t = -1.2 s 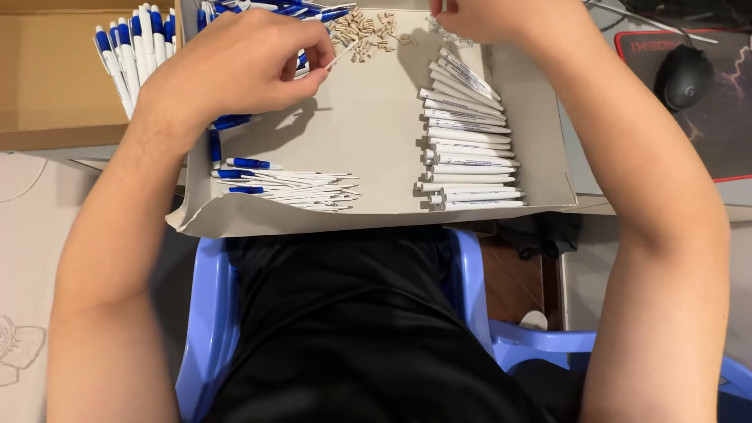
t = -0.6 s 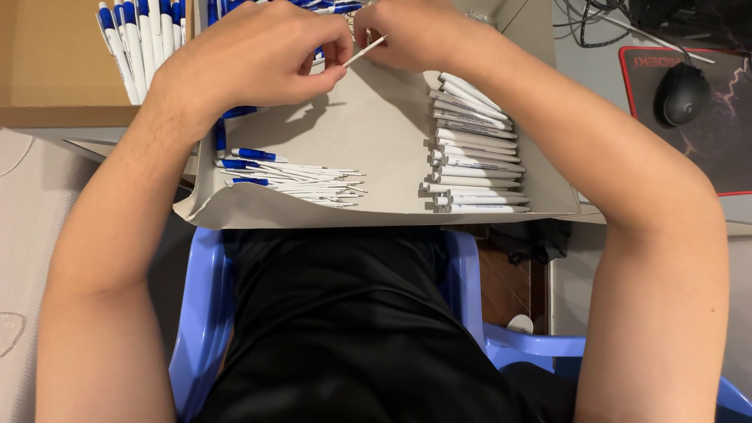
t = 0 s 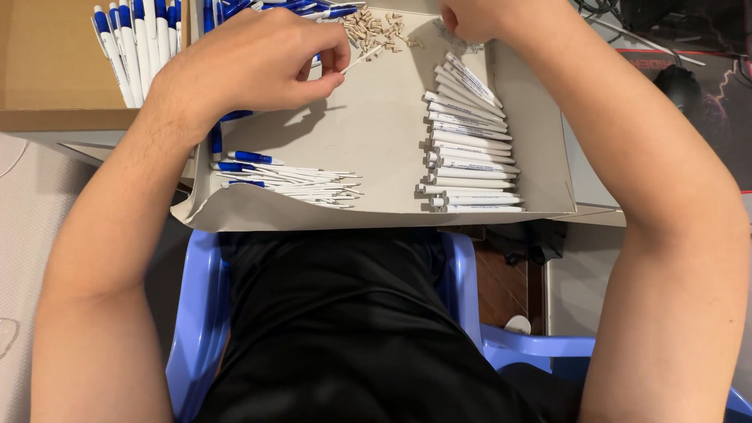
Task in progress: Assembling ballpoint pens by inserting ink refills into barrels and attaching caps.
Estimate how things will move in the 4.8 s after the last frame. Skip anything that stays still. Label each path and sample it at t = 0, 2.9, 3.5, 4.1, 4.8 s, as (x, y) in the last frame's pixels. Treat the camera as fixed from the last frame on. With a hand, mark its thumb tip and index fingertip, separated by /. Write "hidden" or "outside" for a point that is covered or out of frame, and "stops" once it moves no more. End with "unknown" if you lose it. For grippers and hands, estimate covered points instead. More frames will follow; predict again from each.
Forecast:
tiny metal spring: hidden hidden (384, 52) (370, 59) (379, 56)

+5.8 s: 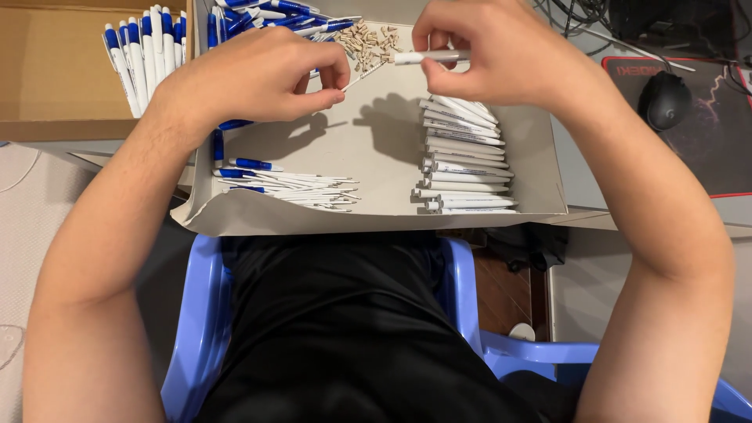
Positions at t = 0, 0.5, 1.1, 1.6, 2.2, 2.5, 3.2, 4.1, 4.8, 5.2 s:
white pen barrel: (439, 56) (429, 60) (380, 45) (387, 92) (384, 118) (384, 119) (383, 119) (390, 120) (389, 123) (395, 120)
blue pen cap with white clip: hidden hidden hidden hidden hidden (267, 121) (354, 88) (355, 112) (354, 124) (354, 126)
right hand: (436, 68)/(427, 55) (426, 73)/(416, 57) (394, 54)/(393, 52) (391, 95)/(389, 75) (386, 122)/(386, 110) (386, 126)/(384, 111) (384, 124)/(386, 121) (403, 58)/(402, 62) (409, 59)/(406, 62) (406, 64)/(405, 67)

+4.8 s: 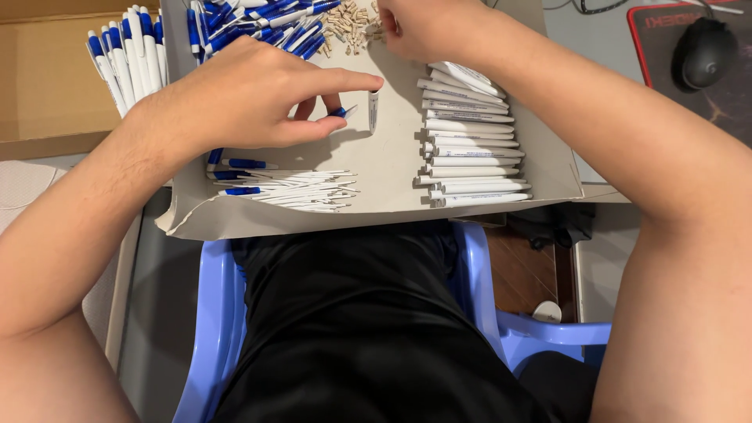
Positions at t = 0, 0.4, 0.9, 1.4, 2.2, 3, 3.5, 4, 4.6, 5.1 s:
small beige click piece: hidden hidden (403, 54) (411, 80) (414, 88) (395, 77) (394, 80) (394, 82) (394, 80) hidden
left hand: (326, 118)/(376, 88) (329, 119)/(383, 86) (332, 123)/(389, 81) (334, 136)/(387, 70) (333, 131)/(384, 78) stops
right hand: (402, 33)/(399, 38) (399, 39)/(399, 43) (410, 55)/(400, 47) (417, 83)/(386, 78) (419, 91)/(394, 88) (405, 70)/(392, 81) stops

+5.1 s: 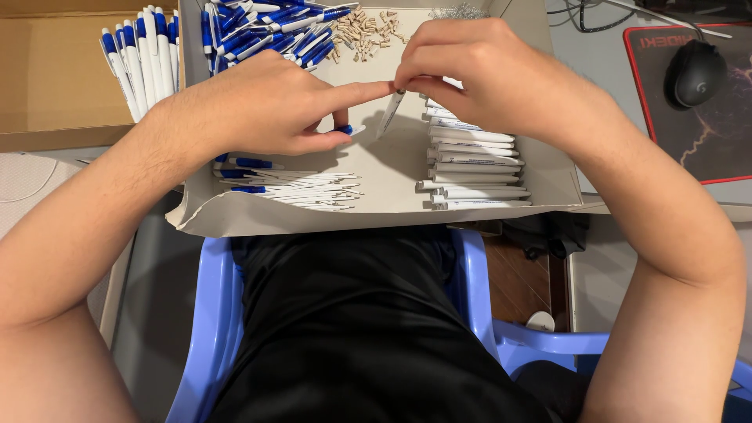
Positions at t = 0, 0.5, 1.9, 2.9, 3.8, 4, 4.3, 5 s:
white pen barrel: (390, 113) (388, 112) (415, 93) (412, 103) (410, 85) (403, 90) (403, 97) (404, 99)
blue pen cap with white clip: (343, 129) (342, 125) (348, 89) (358, 100) (326, 86) (327, 89) hidden hidden
left hand: (340, 138)/(391, 90) (340, 134)/(389, 86) (364, 107)/(348, 77) (373, 118)/(359, 95) (349, 97)/(345, 89) (342, 104)/(338, 96) (351, 104)/(351, 108) (355, 103)/(361, 107)
right hand: (407, 80)/(400, 88) (402, 100)/(400, 87) (398, 91)/(379, 84) (389, 105)/(401, 77) (411, 102)/(401, 82) (422, 94)/(396, 84) (421, 101)/(395, 91) (424, 95)/(415, 119)

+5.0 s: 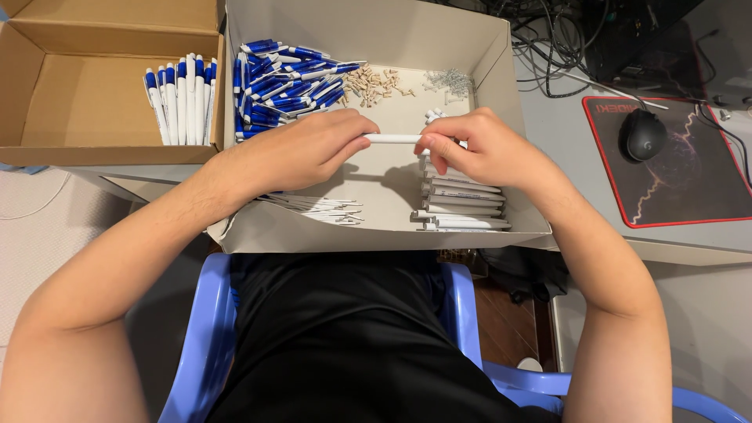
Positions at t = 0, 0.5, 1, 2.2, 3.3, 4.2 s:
left hand: (369, 139)/(372, 144) (363, 127)/(367, 133) (349, 135)/(381, 126) (333, 145)/(357, 131) (338, 150)/(348, 141) (336, 149)/(350, 137)
right hand: (426, 137)/(417, 156) (424, 140)/(411, 128) (430, 129)/(427, 155) (425, 145)/(410, 145) (423, 156)/(416, 137) (442, 134)/(439, 157)

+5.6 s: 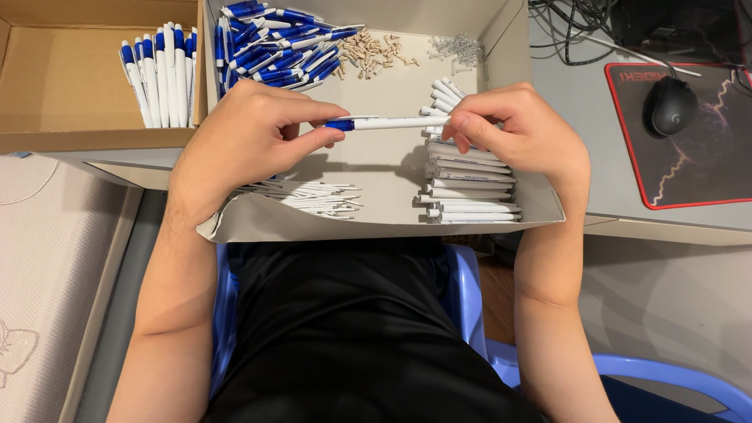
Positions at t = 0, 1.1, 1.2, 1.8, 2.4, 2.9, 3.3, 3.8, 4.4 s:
left hand: (339, 135)/(343, 121) (338, 135)/(340, 126) (339, 135)/(341, 126) (339, 135)/(342, 126) (339, 135)/(343, 127) (340, 135)/(343, 127) (340, 136)/(342, 126) (340, 139)/(342, 128) (342, 141)/(344, 137)
right hand: (454, 117)/(455, 145) (447, 126)/(446, 127) (447, 125)/(445, 130) (447, 129)/(444, 123) (454, 119)/(469, 151) (449, 122)/(444, 138) (451, 123)/(451, 132) (449, 122)/(444, 131) (457, 116)/(460, 145)

